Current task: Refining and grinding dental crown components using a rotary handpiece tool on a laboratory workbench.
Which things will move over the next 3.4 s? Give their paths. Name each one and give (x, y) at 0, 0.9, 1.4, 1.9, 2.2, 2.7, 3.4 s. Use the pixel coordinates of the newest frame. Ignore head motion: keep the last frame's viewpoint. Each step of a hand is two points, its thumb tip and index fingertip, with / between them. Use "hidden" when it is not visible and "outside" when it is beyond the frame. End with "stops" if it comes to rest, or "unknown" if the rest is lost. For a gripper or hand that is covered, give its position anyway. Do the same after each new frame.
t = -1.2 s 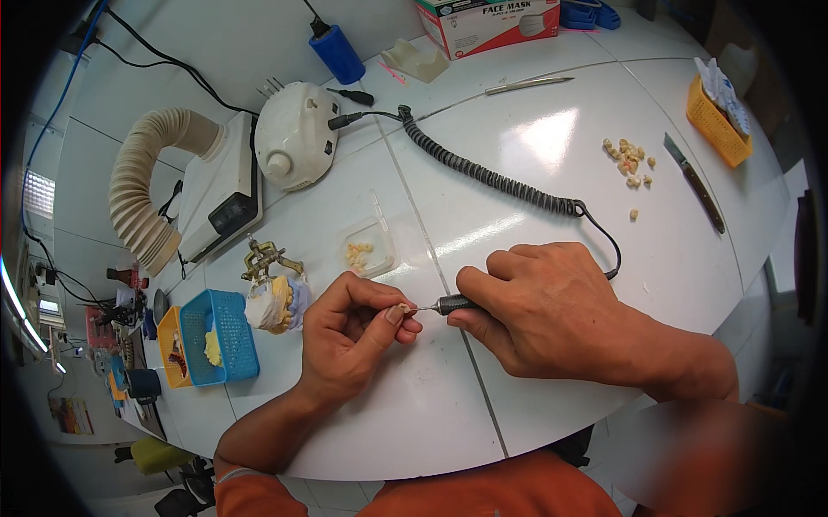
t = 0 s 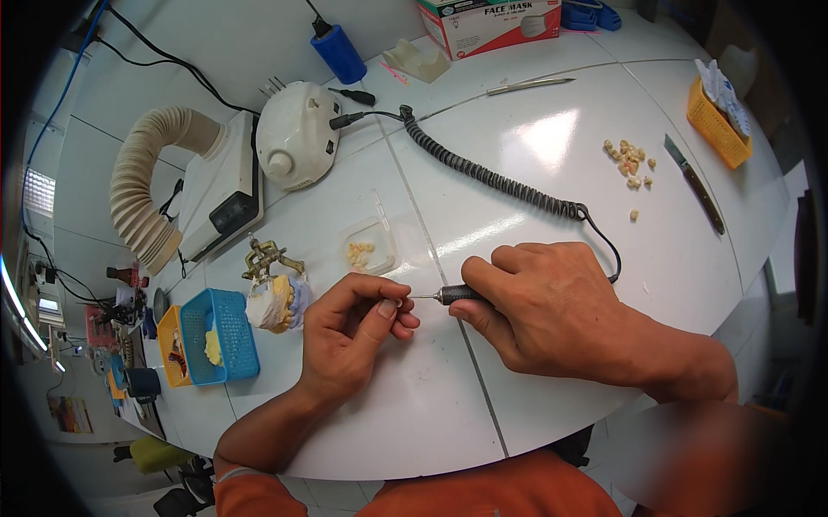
left hand: (391, 303)/(396, 289) (401, 313)/(392, 308) stops

